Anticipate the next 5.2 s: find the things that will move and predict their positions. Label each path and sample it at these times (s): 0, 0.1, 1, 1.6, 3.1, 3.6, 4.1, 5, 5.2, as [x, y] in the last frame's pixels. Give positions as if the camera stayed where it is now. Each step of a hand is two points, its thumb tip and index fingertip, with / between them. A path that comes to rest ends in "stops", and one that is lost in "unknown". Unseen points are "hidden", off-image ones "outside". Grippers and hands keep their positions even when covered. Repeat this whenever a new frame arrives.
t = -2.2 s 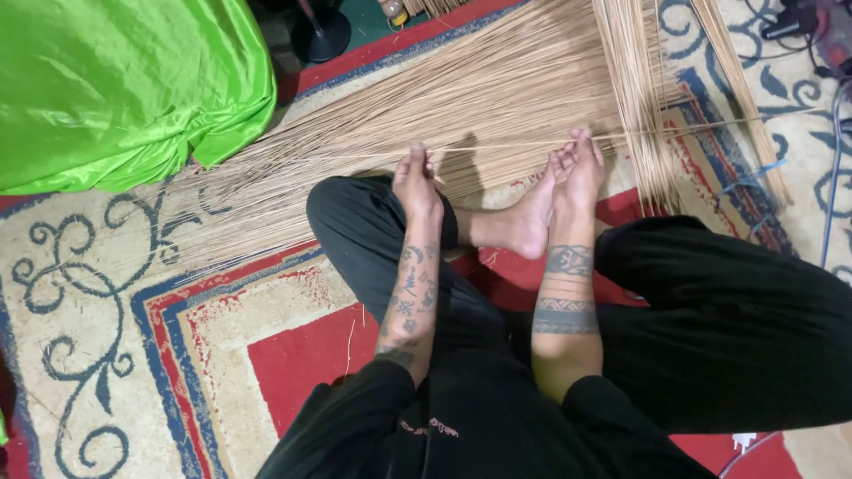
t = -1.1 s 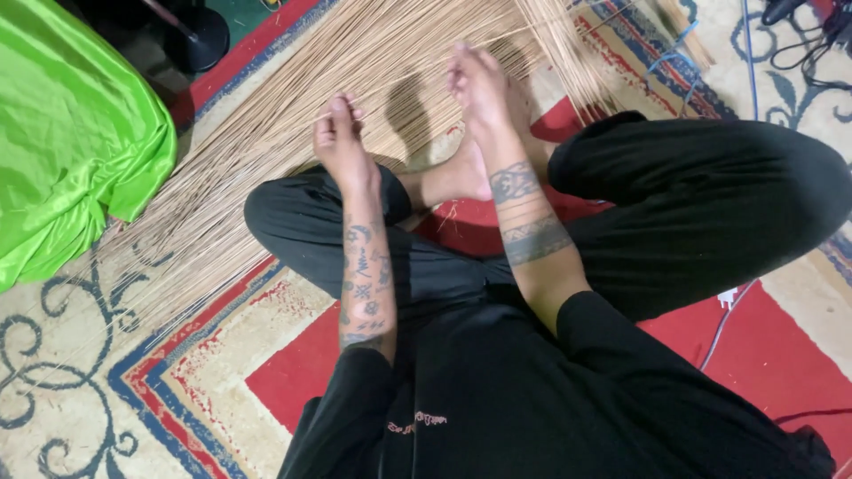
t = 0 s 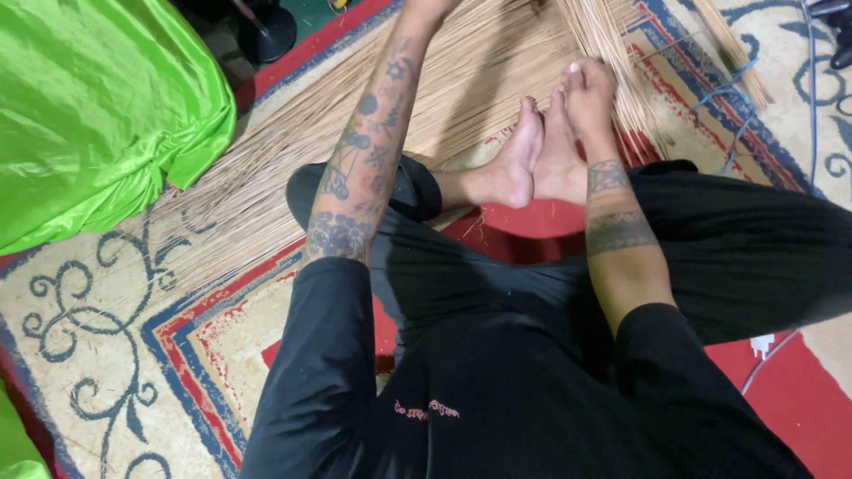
thin tan reed stick: hidden hidden hidden [508, 125] hidden hidden [550, 122] [462, 153] [449, 158]
right hand: [576, 71]/[566, 76] [601, 63]/[588, 65] [630, 115]/[627, 113] [537, 106]/[529, 109] [592, 82]/[573, 92] [526, 84]/[517, 86] [506, 114]/[493, 120] [587, 125]/[565, 131] [535, 144]/[515, 150]

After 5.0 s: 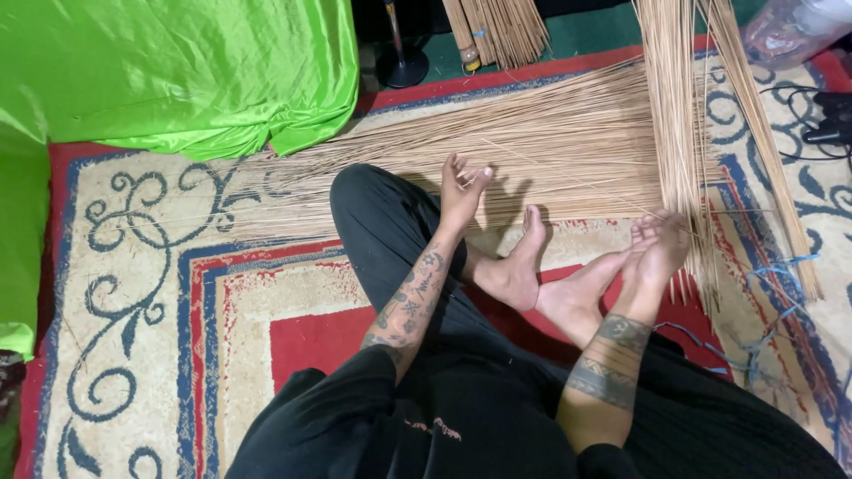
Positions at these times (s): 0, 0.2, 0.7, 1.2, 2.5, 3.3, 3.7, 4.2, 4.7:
thin tan reed stick: [559, 196] [553, 192] [589, 183] [579, 214] [507, 188] [533, 179] [543, 129] hidden hidden
left hand: [491, 172]/[451, 156] [509, 174]/[520, 163] [543, 168]/[550, 165] [577, 213]/[585, 206] [563, 209]/[567, 212] [531, 172]/[530, 182] [611, 189]/[612, 186] [608, 211]/[601, 203] [524, 233]/[524, 230]
right hand: [685, 213]/[663, 211] [634, 210]/[613, 209] [659, 192]/[638, 194] [675, 226]/[654, 225] [623, 219]/[611, 223] [685, 247]/[730, 238] [652, 243]/[639, 237] [782, 289]/[773, 279] [686, 301]/[692, 293]

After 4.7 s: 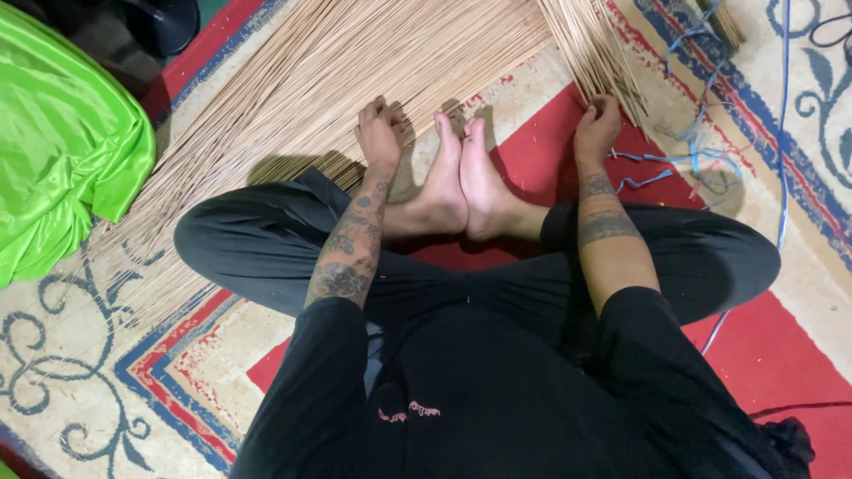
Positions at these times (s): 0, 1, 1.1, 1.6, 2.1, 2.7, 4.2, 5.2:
thin tan reed stick: hidden [440, 128] [455, 109] [447, 123] [433, 93] [458, 73] [372, 94] [286, 68]
left hand: [402, 127]/[400, 124] [451, 132]/[462, 127] [428, 125]/[435, 123] [460, 129]/[465, 131] [394, 107]/[414, 101] [382, 71]/[363, 60] [423, 91]/[431, 73] [456, 107]/[455, 102]
right hand: [592, 107]/[594, 95] [467, 111]/[460, 114] [512, 72]/[497, 77] [474, 106]/[461, 116] [547, 68]/[533, 79] [513, 80]/[499, 79] [498, 86]/[484, 93] [544, 86]/[540, 101]

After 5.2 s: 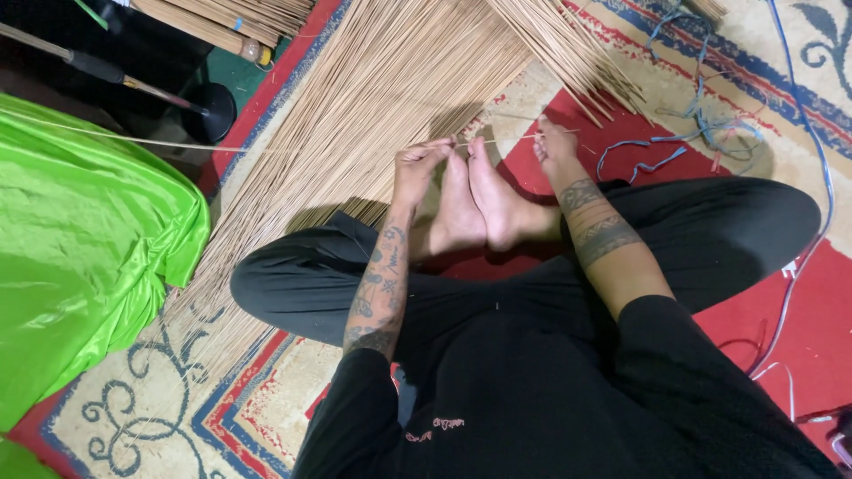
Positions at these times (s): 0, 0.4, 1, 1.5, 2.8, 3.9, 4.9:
thin tan reed stick: [306, 150] [299, 183] [285, 154] [554, 68] hidden hidden [363, 77]
thin tan reed stick: hidden hidden hidden hidden [351, 106] [331, 115] [468, 154]
left hand: [455, 152]/[452, 148] [395, 130]/[394, 120] [390, 139]/[384, 130] [393, 141]/[395, 138] [351, 149]/[350, 138] [336, 145]/[328, 132] [406, 179]/[414, 174]
right hand: [540, 113]/[540, 126] [497, 145]/[489, 119] [502, 126]/[494, 101] [559, 87]/[555, 70] [517, 123]/[514, 112] [603, 95]/[609, 71] [603, 100]/[599, 112]

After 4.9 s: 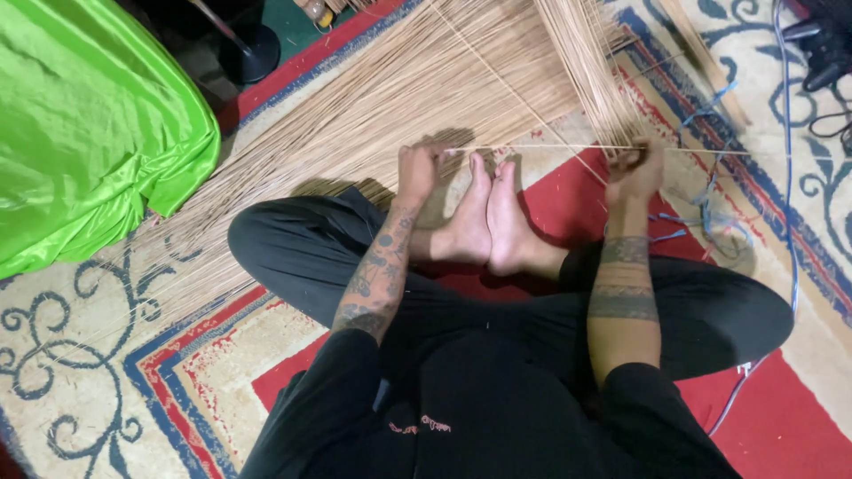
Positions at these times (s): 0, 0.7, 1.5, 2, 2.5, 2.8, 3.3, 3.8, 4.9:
thin tan reed stick: [495, 76] [495, 76] [495, 76] [495, 76] [495, 76] [495, 76] [495, 76] [495, 76] [493, 94]
thin tan reed stick: [513, 146] [495, 130] [490, 137] [458, 141] [446, 134] [437, 136] [426, 120] [360, 153] [523, 91]
left hand: [447, 153]/[456, 150] [396, 117]/[360, 125] [380, 120]/[379, 125] [384, 116]/[392, 101] [348, 111]/[358, 110] [427, 142]/[426, 114] [306, 121]/[306, 121] [406, 150]/[403, 151] [447, 172]/[444, 164]
right hand: [645, 134]/[638, 144] [570, 124]/[552, 132] [561, 126]/[548, 140] [575, 128]/[561, 142] [600, 127]/[575, 133] [517, 138]/[503, 141] [652, 115]/[636, 116] [588, 134]/[578, 125] [574, 172]/[581, 164]

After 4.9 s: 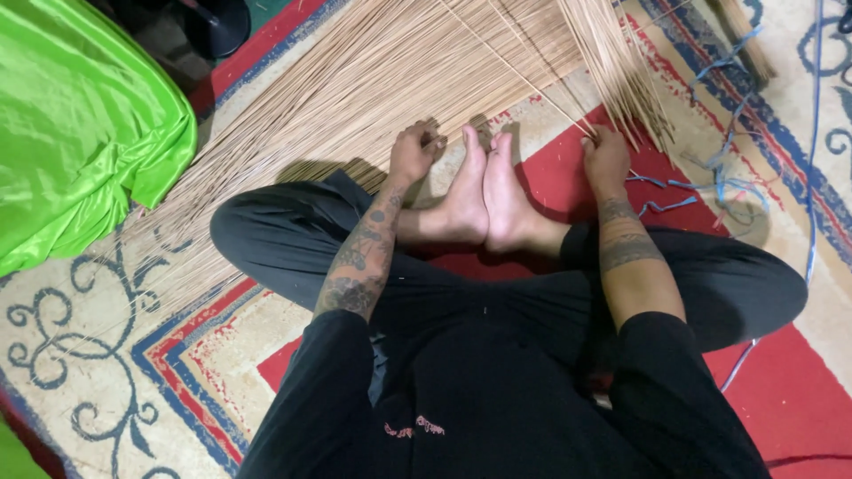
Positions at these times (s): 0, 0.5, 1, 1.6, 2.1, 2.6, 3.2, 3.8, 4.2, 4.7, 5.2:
thin tan reed stick: hidden hidden hidden hidden hidden hidden [528, 121] [544, 132] [547, 146] [542, 146] [525, 111]
left hand: [443, 145]/[440, 136] [435, 142]/[432, 133] [419, 148]/[422, 139] [421, 147]/[422, 144] [394, 130]/[404, 119] [336, 113]/[344, 104] [425, 128]/[431, 123] [432, 119]/[419, 105] [369, 93]/[385, 89] [393, 100]/[402, 90] [347, 97]/[352, 94]
right hand: [582, 138]/[590, 129] [609, 108]/[604, 99] [621, 123]/[618, 109] [637, 111]/[643, 91] [648, 75]/[654, 49] [543, 131]/[540, 121] [700, 107]/[694, 110] [566, 113]/[545, 118] [534, 121]/[514, 131] [533, 122]/[512, 133] [591, 103]/[575, 107]

